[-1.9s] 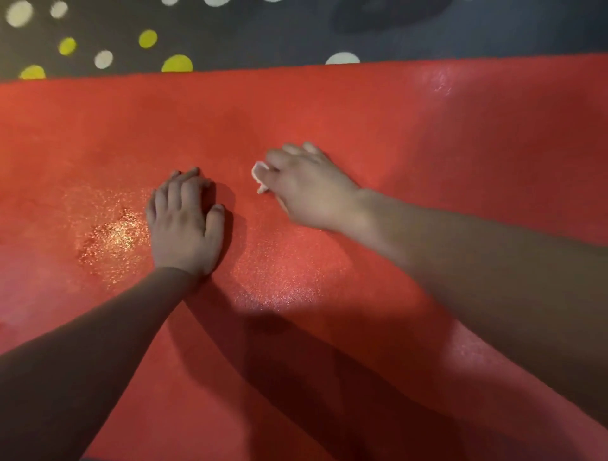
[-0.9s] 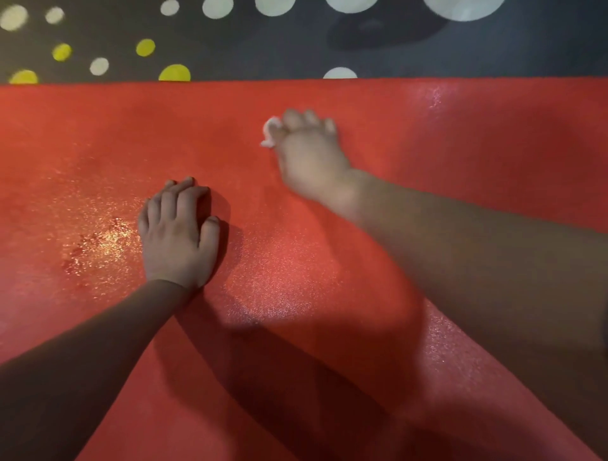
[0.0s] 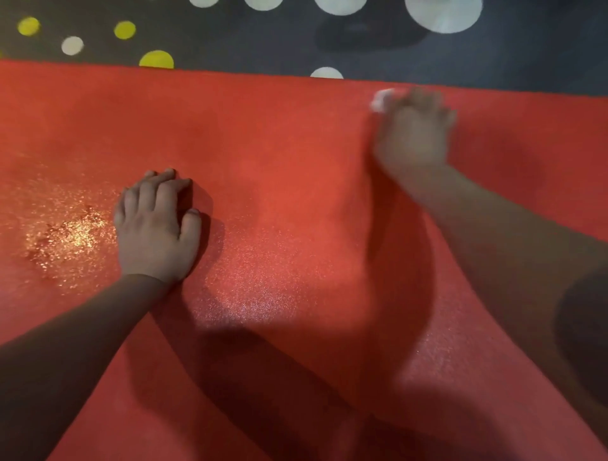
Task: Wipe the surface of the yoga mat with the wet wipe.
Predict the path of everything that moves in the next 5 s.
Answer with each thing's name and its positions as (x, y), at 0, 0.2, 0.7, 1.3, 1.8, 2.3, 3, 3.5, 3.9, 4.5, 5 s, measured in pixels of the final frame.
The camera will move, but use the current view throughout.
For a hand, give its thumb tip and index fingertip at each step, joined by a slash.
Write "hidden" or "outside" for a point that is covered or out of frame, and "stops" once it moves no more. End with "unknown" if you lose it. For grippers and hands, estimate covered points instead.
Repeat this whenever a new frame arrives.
white wet wipe: (382, 100) (402, 106) (331, 88) (208, 133) (227, 98) (213, 123) (222, 159) (221, 224) (210, 200) (151, 96) (309, 168)
left hand: (191, 212)/(182, 185) (191, 211)/(182, 185) (190, 211)/(181, 186) (183, 211)/(179, 185) (179, 212)/(176, 186) (169, 215)/(168, 186) (165, 213)/(169, 191) (149, 314)/(161, 278) (111, 260)/(124, 256) (111, 126)/(108, 123) (289, 192)/(280, 129)
right hand: (389, 120)/(388, 104) (399, 121)/(408, 114) (346, 98)/(339, 86) (223, 142)/(213, 134) (245, 101)/(232, 93) (228, 123)/(214, 118) (239, 176)/(224, 158) (218, 224)/(224, 224) (214, 197)/(218, 202) (215, 109)/(214, 102) (320, 146)/(314, 152)

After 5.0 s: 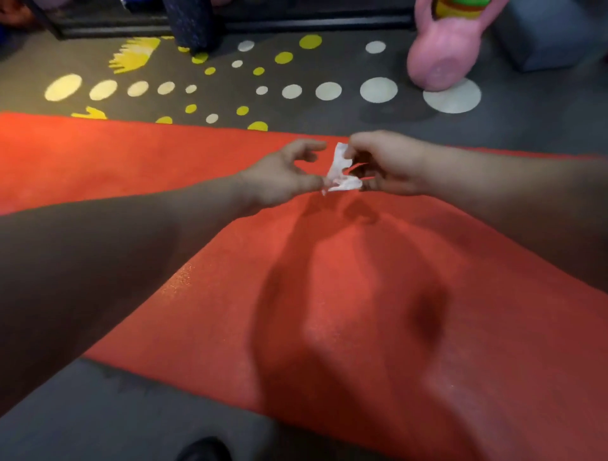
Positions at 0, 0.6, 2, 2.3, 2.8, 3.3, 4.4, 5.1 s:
white wet wipe: (340, 171) (315, 177) (299, 170) (303, 184) (304, 166) (308, 177) (296, 171) (284, 172)
left hand: (328, 182)/(328, 154) (308, 185)/(307, 190) (274, 140)/(273, 151) (284, 154)/(292, 161) (285, 154)/(292, 158) (297, 172)/(300, 180) (279, 174)/(280, 166) (257, 171)/(251, 174)
right hand: (346, 160)/(342, 161) (309, 179)/(308, 177) (337, 164)/(323, 140) (321, 185)/(312, 179) (314, 154)/(307, 163) (312, 155)/(306, 162) (298, 174)/(286, 172) (288, 169)/(290, 171)

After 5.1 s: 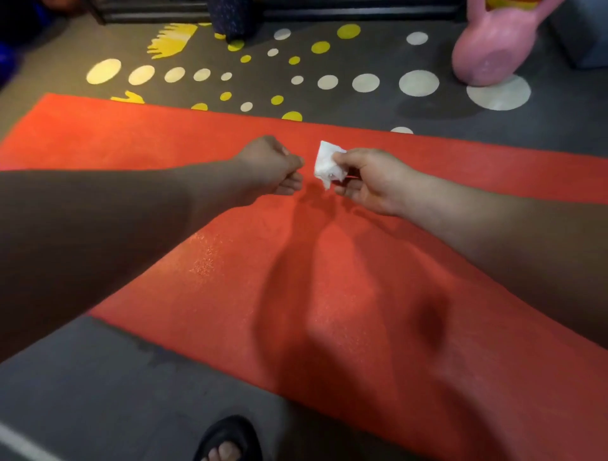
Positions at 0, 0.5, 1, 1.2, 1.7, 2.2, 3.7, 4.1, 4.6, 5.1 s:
white wet wipe: (329, 163) (319, 198) (300, 172) (273, 225) (313, 184) (328, 186) (336, 218) (269, 322) (294, 252) (272, 331)
left hand: (301, 161)/(296, 163) (254, 254)/(248, 233) (255, 252)/(248, 230) (255, 253)/(248, 229) (253, 255)/(248, 228) (254, 256)/(247, 229) (233, 273)/(240, 244) (230, 295)/(226, 265) (229, 296)/(228, 261) (214, 326)/(215, 295)
right hand: (332, 160)/(335, 162) (321, 198)/(323, 197) (311, 176)/(306, 177) (286, 227)/(276, 230) (322, 189)/(317, 189) (338, 190)/(334, 192) (348, 225)/(341, 219) (287, 337)/(273, 326) (305, 265)/(299, 256) (283, 338)/(273, 332)

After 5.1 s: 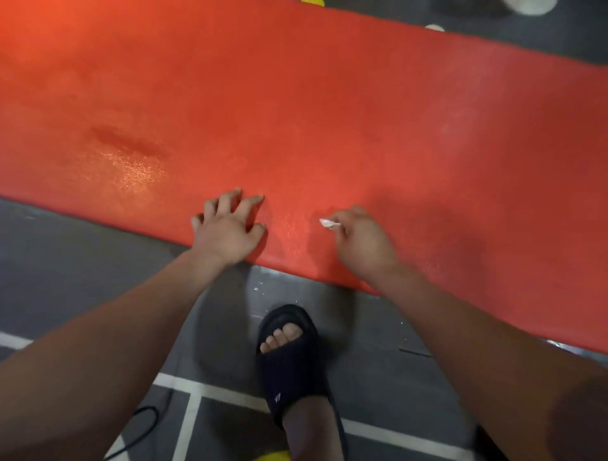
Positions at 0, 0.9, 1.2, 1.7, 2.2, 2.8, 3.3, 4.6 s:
white wet wipe: (329, 223) (275, 247) (332, 129) (263, 254) (272, 205) (263, 255) (271, 254) (362, 261)
left hand: (262, 224)/(258, 195) (248, 216)/(243, 190) (248, 216)/(241, 190) (246, 217)/(242, 190) (246, 216)/(241, 190) (233, 229)/(242, 201) (232, 230)/(242, 200) (265, 247)/(266, 221)
right hand: (340, 228)/(329, 225) (290, 247)/(279, 250) (339, 138)/(333, 135) (272, 256)/(268, 261) (280, 212)/(277, 208) (277, 254)/(266, 255) (295, 260)/(277, 252) (379, 265)/(366, 263)

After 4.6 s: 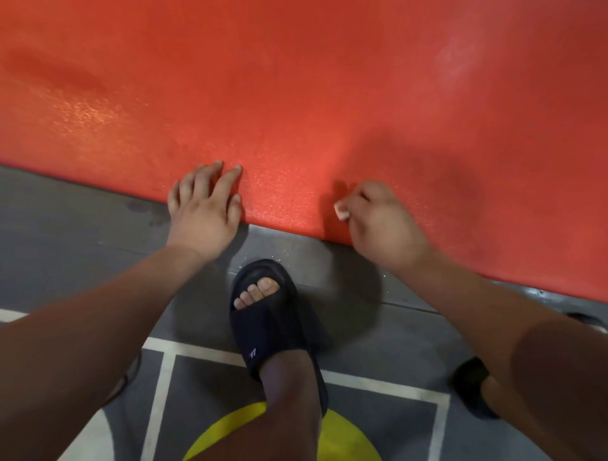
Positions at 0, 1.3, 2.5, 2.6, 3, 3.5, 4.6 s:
white wet wipe: (341, 211) (315, 150) (202, 118) (164, 159) (183, 174) (327, 143) hidden
left hand: (233, 197)/(234, 168) (230, 200)/(232, 173) (159, 192)/(146, 165) (158, 191)/(146, 164) (159, 192)/(145, 164) (147, 146)/(141, 166) unknown
right hand: (360, 214)/(346, 213) (333, 162)/(319, 153) (218, 128)/(208, 124) (180, 163)/(172, 166) (202, 178)/(192, 180) (340, 148)/(325, 150) unknown

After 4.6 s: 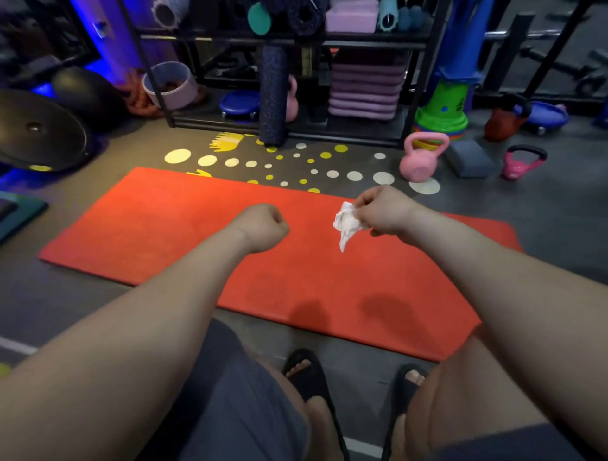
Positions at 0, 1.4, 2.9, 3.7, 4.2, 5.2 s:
white wet wipe: (347, 223) (269, 222) (298, 251) (300, 233) (317, 233) (335, 237)
left hand: (282, 225)/(281, 232) (265, 226)/(266, 221) (277, 247)/(277, 238) (276, 245)/(277, 238) (290, 233)/(286, 225) (290, 233)/(286, 224)
right hand: (355, 217)/(351, 217) (273, 218)/(276, 220) (304, 254)/(297, 254) (308, 239)/(303, 236) (323, 235)/(317, 235) (339, 240)/(334, 238)

